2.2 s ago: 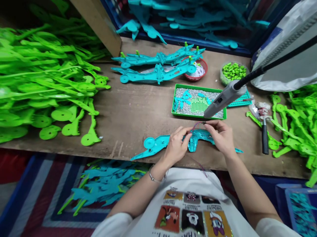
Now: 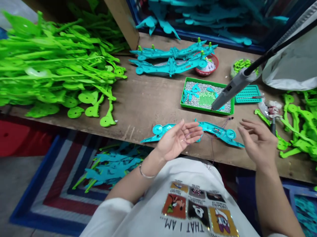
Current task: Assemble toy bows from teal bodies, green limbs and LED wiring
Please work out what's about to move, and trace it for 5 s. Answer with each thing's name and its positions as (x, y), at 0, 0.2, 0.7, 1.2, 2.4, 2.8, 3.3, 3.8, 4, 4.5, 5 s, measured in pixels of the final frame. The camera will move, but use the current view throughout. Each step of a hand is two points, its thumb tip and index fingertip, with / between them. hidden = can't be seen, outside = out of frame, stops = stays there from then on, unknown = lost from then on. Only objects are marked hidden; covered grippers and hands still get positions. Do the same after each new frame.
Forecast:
teal bow body: (203, 126) (203, 126) (203, 126) (203, 126) (195, 128) (196, 127) (195, 129) stops
thin red LED wire: (218, 130) (209, 135) (191, 147) (202, 136) (206, 132) (208, 131) (206, 133) (206, 133) (205, 133) (203, 132) (201, 132)
left hand: (184, 121)/(196, 126) (183, 116)/(202, 123) (184, 135)/(196, 129) (192, 133)/(193, 135) (187, 139)/(185, 133) (190, 128)/(192, 133) (193, 128)/(194, 133) (192, 128)/(193, 131) (193, 129)/(195, 131) (194, 139)/(193, 135) (195, 137)/(193, 135)
right hand: (238, 132)/(238, 126) (200, 146)/(198, 137) (195, 151)/(190, 149) (204, 138)/(201, 135) (207, 129)/(206, 131) (209, 128)/(207, 131) (210, 131)/(208, 133) (209, 130)/(207, 132) (207, 131)/(205, 133) (205, 131)/(203, 132) (203, 131)/(202, 135)

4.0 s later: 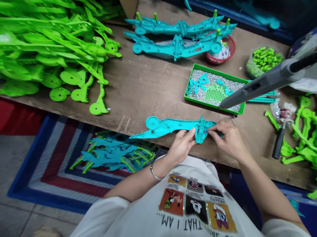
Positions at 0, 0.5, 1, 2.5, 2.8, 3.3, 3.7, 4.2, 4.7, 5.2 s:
thin red LED wire: (208, 131) (206, 130) (204, 130) (192, 127) (193, 122) (191, 121) (188, 122) (188, 121) (188, 121) (174, 124)
left hand: (198, 129)/(199, 130) (196, 139)/(195, 134) (198, 136)/(196, 133) (183, 125)/(185, 127) (183, 127)/(184, 128) (171, 118)/(173, 118) unknown
right hand: (212, 131)/(209, 132) (209, 130)/(207, 131) (207, 130)/(206, 134) (209, 131)/(209, 120) (207, 130)/(204, 121) (234, 127)/(226, 122) (231, 120)/(230, 121) (225, 120)/(226, 116) (224, 118)/(224, 116) (213, 124)/(212, 118)

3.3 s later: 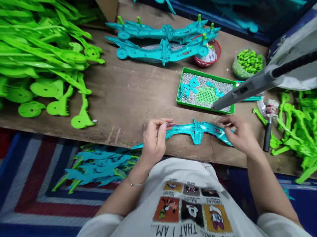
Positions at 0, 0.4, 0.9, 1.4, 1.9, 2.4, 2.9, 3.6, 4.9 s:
thin red LED wire: (186, 125) (183, 126) (183, 125) (183, 126) (169, 130) (175, 130) (181, 117) (187, 120) (168, 125)
green bow limb with round end: (84, 108) (84, 108) (84, 108) (84, 108) (84, 108) (84, 108) (81, 98) (150, 126) (149, 125)
right hand: (228, 127)/(219, 123) (224, 121)/(223, 121) (219, 121)/(219, 117) (217, 120)/(218, 118) (207, 126)/(206, 120) (200, 128)/(199, 120) (183, 120)/(183, 118) (189, 122)/(188, 120) (176, 127)/(172, 125)

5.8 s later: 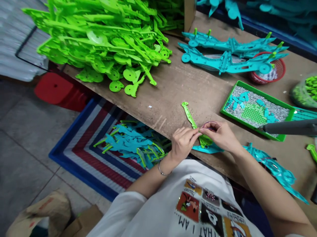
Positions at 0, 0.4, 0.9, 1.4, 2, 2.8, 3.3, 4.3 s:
thin red LED wire: (203, 126) (201, 123) (200, 125) (201, 127) (202, 132) (200, 134) (190, 128) (192, 123)
left hand: (199, 135)/(200, 130) (190, 130)/(188, 121) (193, 130)/(190, 121) (200, 131)/(196, 124) (200, 134)/(195, 126) (200, 133)/(196, 127) (198, 134)/(195, 124) (198, 127)/(192, 121)
right hand: (200, 129)/(202, 132) (197, 127)/(200, 130) (199, 128)/(200, 128) (200, 131)/(201, 129) (203, 135)/(200, 133) (204, 142)/(201, 134) (191, 130)/(183, 127) (194, 122)/(190, 123)

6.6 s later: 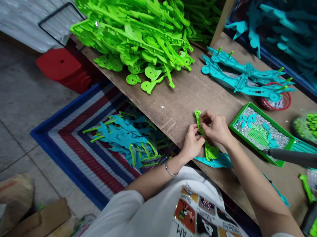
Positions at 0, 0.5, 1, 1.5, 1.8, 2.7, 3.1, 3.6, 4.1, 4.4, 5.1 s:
thin red LED wire: (203, 132) (202, 129) (202, 129) (208, 127) (208, 141) (209, 141) (208, 138) (207, 138) (206, 139) (206, 142) (208, 143)
green bow limb with round end: (203, 134) (201, 132) (202, 132) (203, 134) (204, 138) (205, 139) (204, 138) (204, 138) (204, 141) stops
left hand: (206, 137)/(201, 126) (205, 138)/(201, 126) (205, 136)/(201, 126) (207, 136)/(201, 128) (198, 136)/(200, 130) (204, 139)/(207, 138) (205, 139)/(206, 135) (206, 137)/(206, 136) (205, 137)/(207, 138) (204, 138)/(206, 141) (196, 142)/(207, 142)
right hand: (203, 124)/(200, 119) (203, 124)/(199, 118) (205, 128)/(200, 121) (219, 128)/(213, 121) (218, 147)/(215, 141) (208, 148)/(210, 145) (213, 142)/(211, 141) (211, 142)/(209, 143) (208, 145)/(205, 141) (209, 150)/(205, 145) (210, 152)/(205, 145)

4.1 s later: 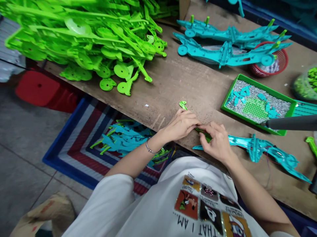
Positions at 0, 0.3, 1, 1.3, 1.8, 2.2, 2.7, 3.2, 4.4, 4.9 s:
thin red LED wire: (199, 127) (199, 130) (202, 130) (206, 131) (206, 132) (207, 132) (208, 131) (208, 134) (220, 134) (223, 136)
green bow limb with round end: (197, 129) (198, 129) (200, 128) (199, 128) (198, 126) (198, 127) (199, 127) (198, 127) (200, 126) (200, 123)
left hand: (197, 125)/(200, 126) (196, 126)/(200, 129) (190, 132)/(201, 130) (190, 133)/(200, 131) (189, 133)/(200, 131) (189, 132)/(200, 132) (190, 132)/(201, 131) (189, 132)/(201, 132) (190, 131)/(203, 131) (207, 141)/(219, 136)
right hand: (202, 132)/(198, 129) (203, 137)/(199, 133) (206, 139)/(200, 133) (207, 137)/(205, 137) (207, 133)/(208, 136) (210, 136)/(209, 138) (212, 135)/(210, 137) (209, 141)/(207, 139) (224, 135)/(222, 137) (223, 137)/(222, 139)

